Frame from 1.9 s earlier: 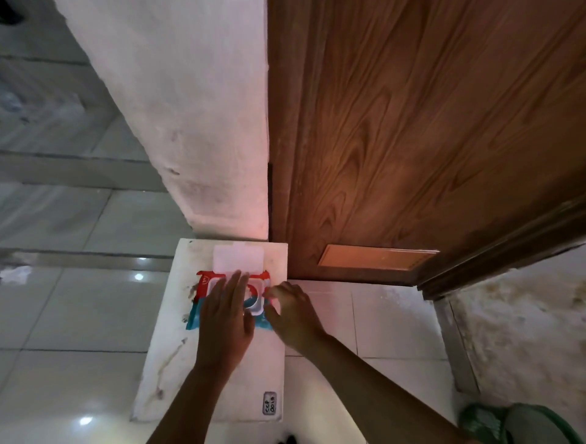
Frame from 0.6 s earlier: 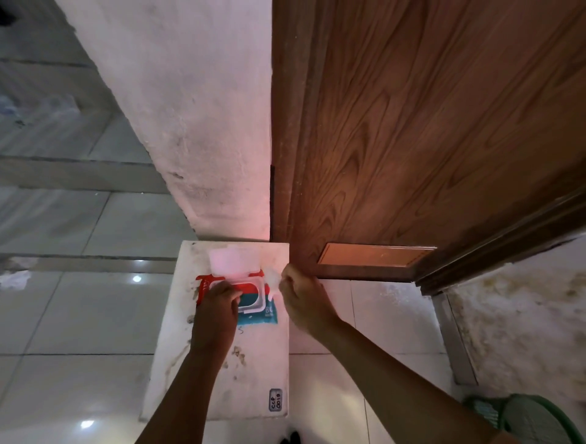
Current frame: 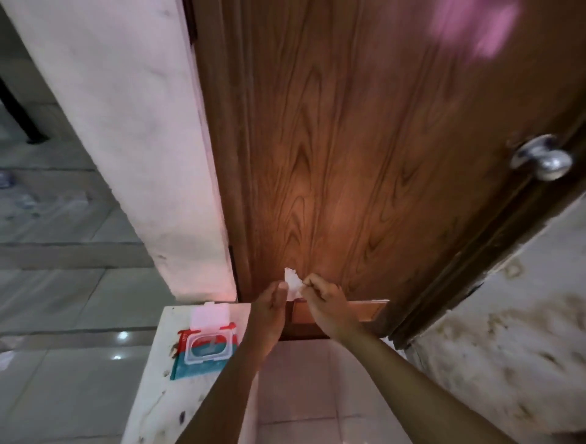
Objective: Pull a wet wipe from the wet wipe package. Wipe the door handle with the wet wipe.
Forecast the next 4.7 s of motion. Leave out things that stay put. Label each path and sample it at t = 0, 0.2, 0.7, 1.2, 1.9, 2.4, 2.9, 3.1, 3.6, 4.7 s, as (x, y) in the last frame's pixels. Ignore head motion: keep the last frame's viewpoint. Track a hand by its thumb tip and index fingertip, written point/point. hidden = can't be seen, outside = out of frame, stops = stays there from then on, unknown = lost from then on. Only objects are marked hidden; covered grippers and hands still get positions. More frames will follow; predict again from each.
white wet wipe: (293, 285) (340, 265) (483, 223) (579, 201) (560, 219) (552, 200) (563, 195) (556, 197) (558, 182) (543, 179)
left hand: (283, 284)/(293, 283) (335, 257)/(341, 271) (479, 213)/(474, 220) (562, 183)/(581, 183) (545, 210)/(559, 208) (544, 202)/(547, 189) (555, 192)/(567, 188) (546, 201)/(568, 195) (535, 177)/(550, 174) (509, 161)/(539, 134)
right hand: (303, 286)/(305, 298) (351, 262)/(352, 276) (505, 210)/(504, 217) outside (582, 196)/(574, 194) (552, 203)/(562, 194) (571, 196)/(570, 185) (561, 199)/(572, 188) (561, 188)/(571, 180) (543, 179)/(547, 174)

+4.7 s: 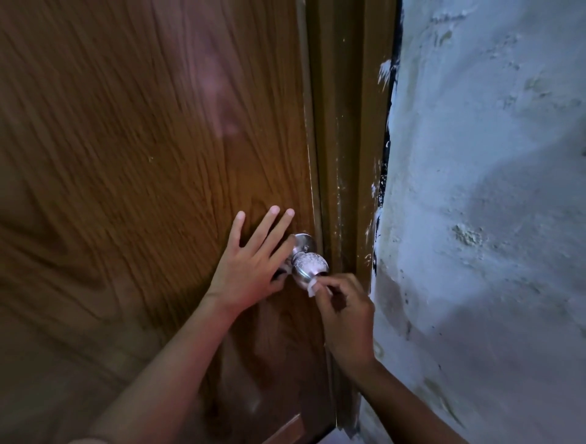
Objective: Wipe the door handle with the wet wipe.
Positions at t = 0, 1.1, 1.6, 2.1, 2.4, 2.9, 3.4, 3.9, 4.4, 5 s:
white wet wipe: (313, 287) (321, 281) (315, 282) (318, 283) (314, 291) (332, 280) (312, 265) (306, 265) (311, 262) (327, 264)
right hand: (315, 285)/(313, 281) (323, 280)/(323, 276) (316, 284)/(317, 282) (320, 279)/(322, 277) (315, 286)/(317, 288) (339, 271)/(335, 269) (323, 259)/(313, 248) (312, 263)/(305, 251) (320, 254)/(313, 247) (337, 257)/(327, 249)

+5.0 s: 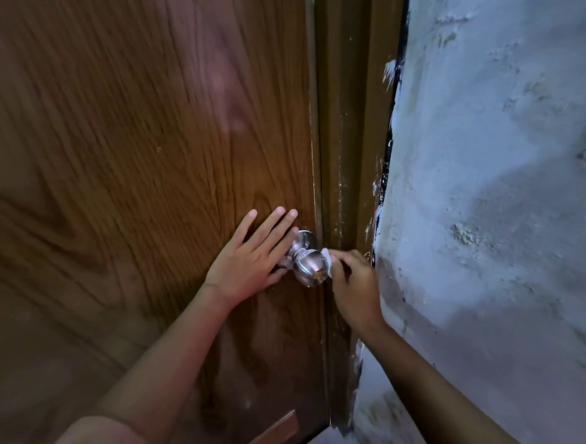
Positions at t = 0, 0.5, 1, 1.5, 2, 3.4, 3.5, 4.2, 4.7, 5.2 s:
white wet wipe: (327, 261) (298, 268) (327, 262) (297, 265) (290, 262) (339, 254) (330, 254) (287, 268) (321, 249) (297, 265)
right hand: (336, 254)/(327, 246) (305, 269)/(297, 260) (337, 257)/(326, 246) (303, 265)/(295, 259) (291, 257)/(289, 256) (345, 250)/(335, 237) (336, 251)/(325, 243) (299, 268)/(284, 262) (331, 248)/(324, 234) (305, 272)/(298, 260)

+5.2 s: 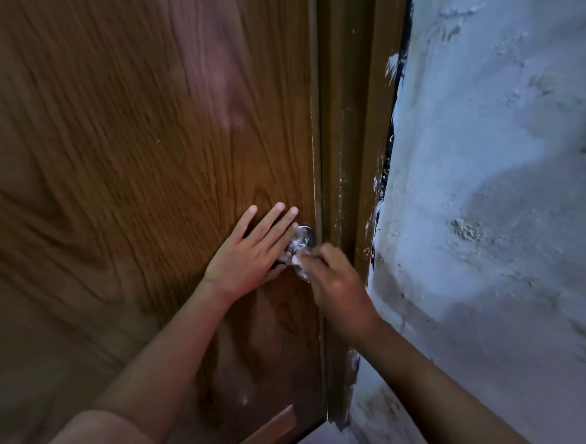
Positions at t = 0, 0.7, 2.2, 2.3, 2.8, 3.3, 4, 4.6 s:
white wet wipe: (298, 260) (305, 245) (308, 240) (320, 243) (321, 281) (310, 243) (337, 268) (292, 290)
right hand: (305, 267)/(298, 254) (310, 252)/(301, 241) (323, 236)/(313, 241) (330, 246)/(316, 258) (313, 288)/(306, 279) (316, 239)/(304, 230) (339, 280)/(329, 272) (302, 284)/(306, 282)

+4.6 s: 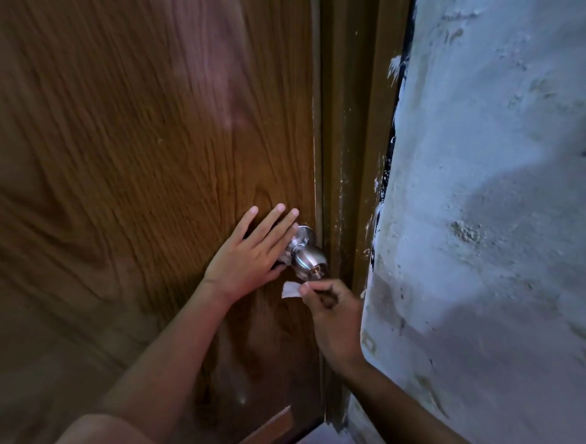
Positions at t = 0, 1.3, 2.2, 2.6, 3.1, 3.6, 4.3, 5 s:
white wet wipe: (292, 290) (328, 276) (324, 252) (289, 290) (315, 249) (329, 243) (318, 240) (308, 238)
left hand: (284, 257)/(294, 215) (284, 258)/(294, 215) (285, 256)/(294, 215) (285, 256)/(294, 215) (284, 257)/(293, 215) (267, 266)/(279, 216) stops
right hand: (302, 284)/(306, 282) (326, 286)/(324, 284) (331, 246)/(322, 238) (302, 292)/(292, 286) (326, 256)/(315, 241) (336, 248)/(331, 234) (301, 231)/(302, 234) (312, 231)/(305, 231)

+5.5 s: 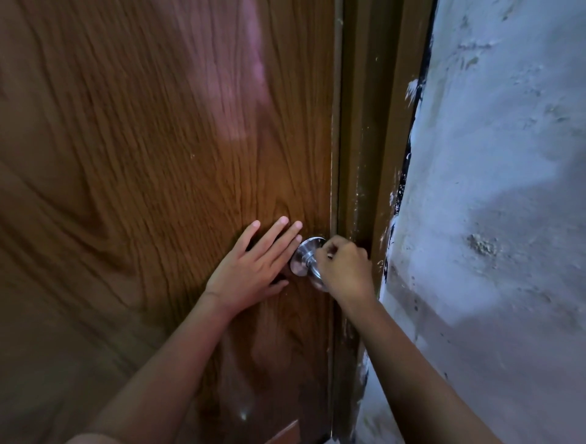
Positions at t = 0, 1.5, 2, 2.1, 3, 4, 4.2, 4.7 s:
white wet wipe: hidden hidden (312, 251) (321, 247) (312, 248) (317, 239) (295, 250) (315, 238)
left hand: (283, 276)/(294, 228) (283, 276)/(295, 228) (284, 273)/(295, 227) (284, 275)/(295, 227) (293, 268)/(294, 218) stops
right hand: (320, 245)/(317, 250) (345, 240)/(319, 250) (321, 245)/(310, 242) (332, 241)/(324, 234) (322, 242)/(316, 242) (322, 241)/(318, 234) (297, 250)/(295, 240) (318, 244)/(318, 231)

